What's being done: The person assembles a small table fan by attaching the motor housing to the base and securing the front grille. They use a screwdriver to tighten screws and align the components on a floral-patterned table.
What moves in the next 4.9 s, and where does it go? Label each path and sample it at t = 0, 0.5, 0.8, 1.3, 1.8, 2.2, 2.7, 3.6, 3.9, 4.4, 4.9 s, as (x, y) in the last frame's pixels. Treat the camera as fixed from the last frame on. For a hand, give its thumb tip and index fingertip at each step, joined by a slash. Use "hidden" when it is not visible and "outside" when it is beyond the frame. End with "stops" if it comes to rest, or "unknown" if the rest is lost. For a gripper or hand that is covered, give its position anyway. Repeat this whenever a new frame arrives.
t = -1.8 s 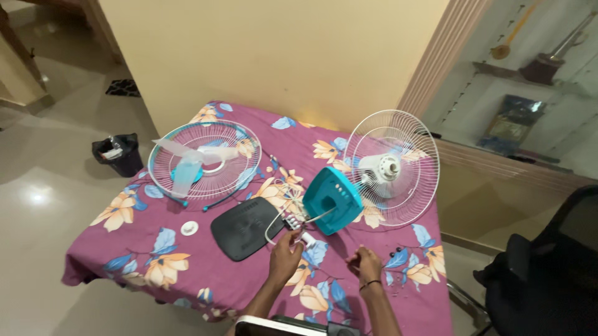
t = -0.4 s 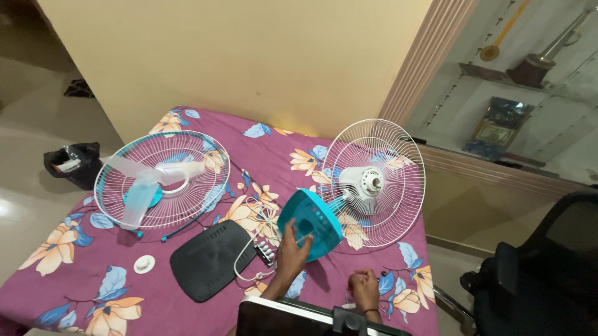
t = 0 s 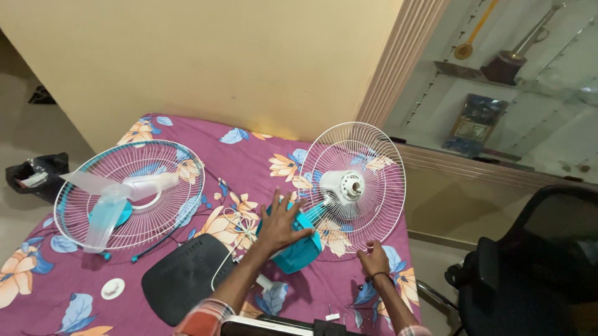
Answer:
teal fan body with white motor and rear grille: (335, 193) (336, 192) (332, 187) (320, 179) (315, 178) (311, 177) (318, 178) stops
white power cord with switch block: (241, 250) (241, 250) (241, 250) (241, 250) (241, 250) (241, 250) (241, 250) (241, 250) (241, 250) (246, 262) (248, 261)
left hand: (313, 233)/(300, 201) (291, 228)/(295, 197) (284, 221)/(288, 192) (274, 219)/(281, 193) (269, 211)/(275, 202) (270, 217)/(278, 205) (280, 228)/(285, 206) (287, 244)/(284, 214) (277, 245)/(269, 216) (246, 269)/(242, 253) (232, 275)/(231, 264)
right hand: (357, 249)/(369, 241) (347, 236)/(339, 241) (346, 227)/(341, 228) (337, 216)/(336, 215) (333, 214)/(336, 205) (332, 205)/(332, 204) (346, 225)/(346, 222) (336, 259)/(350, 240) (327, 272)/(338, 255) (330, 276)/(330, 271) (311, 284)/(309, 278)

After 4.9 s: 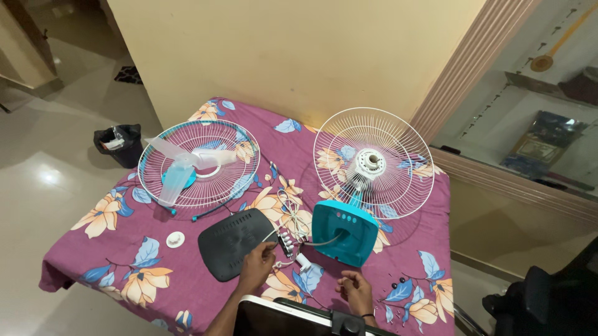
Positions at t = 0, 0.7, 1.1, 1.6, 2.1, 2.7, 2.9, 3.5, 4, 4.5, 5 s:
teal fan body with white motor and rear grille: (362, 178) (362, 178) (362, 178) (362, 178) (362, 178) (365, 179) (365, 180) (364, 177) (372, 177) (376, 171) (370, 171)
left hand: (273, 253)/(273, 243) (239, 241)/(237, 229) (220, 231)/(219, 221) (230, 225)/(231, 214) (289, 225)/(289, 211) (339, 225)/(302, 210) (367, 245)/(321, 234) (356, 232)/(322, 213) (330, 205)/(321, 184) (320, 176)/(323, 156) (313, 171)/(304, 158)
right hand: (345, 275)/(342, 270) (316, 266)/(315, 261) (295, 254)/(295, 251) (326, 239)/(325, 236) (385, 221)/(386, 216) (404, 218)/(406, 226) (408, 206)/(413, 215) (395, 216)/(403, 208) (393, 220)/(410, 210) (376, 217)/(394, 217) (368, 209)/(374, 214)

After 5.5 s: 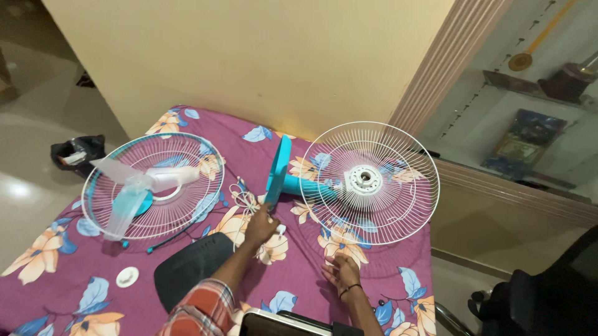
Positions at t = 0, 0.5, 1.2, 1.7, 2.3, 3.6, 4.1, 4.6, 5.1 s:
black base plate: (192, 271) (203, 272) (203, 268) (175, 269) (129, 254) (124, 254) stops
translucent three-blade propeller: (139, 182) (139, 182) (139, 182) (139, 182) (139, 182) (139, 182) (147, 175) (145, 172) (98, 151)
white wire front grille: (158, 187) (158, 187) (158, 187) (158, 187) (158, 187) (158, 187) (158, 187) (158, 187) (164, 172)
round teal cap: (133, 202) (133, 202) (133, 202) (133, 202) (133, 202) (133, 202) (133, 202) (133, 202) (143, 189)
left hand: (280, 220)/(271, 202) (230, 264)/(222, 248) (171, 276)/(166, 279) (136, 270)/(134, 268) (102, 254)/(81, 238) (188, 226)/(181, 207) (155, 209)/(135, 189) (150, 206)/(128, 181) (112, 191)/(79, 171)
right hand: (337, 255)/(336, 254) (300, 270)/(299, 268) (241, 260)/(246, 257) (216, 260)/(221, 255) (168, 276)/(169, 259) (252, 230)/(254, 224) (225, 216)/(231, 209) (201, 215)/(218, 218) (204, 214)/(199, 217)

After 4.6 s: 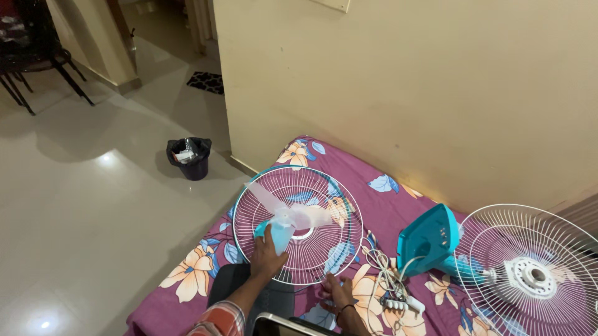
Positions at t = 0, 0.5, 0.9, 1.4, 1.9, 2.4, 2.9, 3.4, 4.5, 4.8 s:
translucent three-blade propeller: (284, 217) (257, 194) (230, 211) (257, 223) (270, 237) stops
white wire front grille: (298, 225) (305, 223) (348, 206) (359, 209) (337, 217) (341, 218) (340, 225) (354, 235) outside outside
round teal cap: (272, 234) (279, 234) (315, 211) (325, 211) (306, 226) (307, 226) (307, 238) (323, 227) outside outside
left hand: (286, 256)/(267, 224) (263, 238)/(240, 212) (243, 253)/(218, 235) (263, 263)/(246, 246) (276, 278)/(264, 257) (273, 222)/(270, 208) (301, 239)/(302, 212) (311, 223)/(309, 216) outside/(342, 334) outside
right hand: (328, 274)/(339, 278) (329, 272)/(323, 274) (358, 260)/(356, 261) (366, 271)/(363, 272) (358, 281)/(354, 277) (358, 286)/(358, 280) (365, 299)/(366, 288) (374, 313)/(376, 302) outside outside

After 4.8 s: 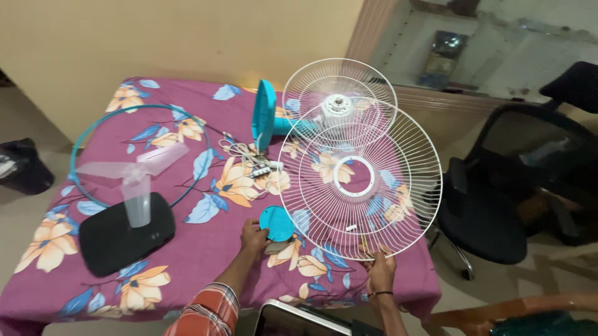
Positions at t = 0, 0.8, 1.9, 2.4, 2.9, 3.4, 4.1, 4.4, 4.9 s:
white wire front grille: (357, 176) (310, 205) (315, 184) (305, 165) (294, 152) (297, 165) (302, 188) (300, 200) (295, 210)
white power cord with switch block: (260, 168) (260, 168) (259, 170) (257, 174) (225, 146) (227, 154) (237, 150) stops
left hand: (269, 229)/(263, 220) (235, 212)/(238, 212) (261, 205)/(265, 186) (252, 183)/(262, 172) (209, 164)/(216, 140) (204, 175)/(213, 156) (217, 171)/(223, 173) (223, 192)/(228, 195) (227, 231)/(229, 228)
right hand: (377, 252)/(379, 243) (347, 266)/(344, 257) (354, 245)/(350, 239) (334, 227)/(333, 219) (324, 211)/(321, 206) (329, 227)/(326, 221) (349, 243)/(346, 237) (360, 241)/(355, 237) (356, 229)/(355, 228)

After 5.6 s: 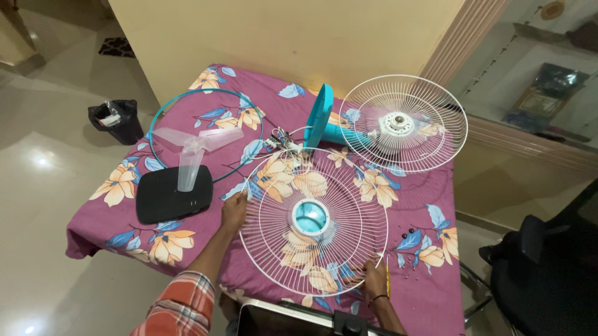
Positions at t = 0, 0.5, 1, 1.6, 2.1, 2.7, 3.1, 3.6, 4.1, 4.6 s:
left hand: (245, 190)/(248, 195) (246, 224)/(244, 216) (248, 225)/(245, 218) (248, 226)/(244, 220) (248, 227)/(244, 219) (250, 226)/(244, 220) (250, 227)/(246, 221) (252, 228)/(247, 224) (252, 230)/(244, 224) (250, 236)/(247, 231)
right hand: (366, 261)/(369, 252) (354, 269)/(362, 257) (353, 272)/(361, 260) (355, 269)/(362, 258) (354, 270)/(361, 259) (355, 265)/(360, 258) (357, 262)/(361, 254) (357, 259)/(360, 252) (356, 256)/(358, 252) (360, 251)/(361, 248)

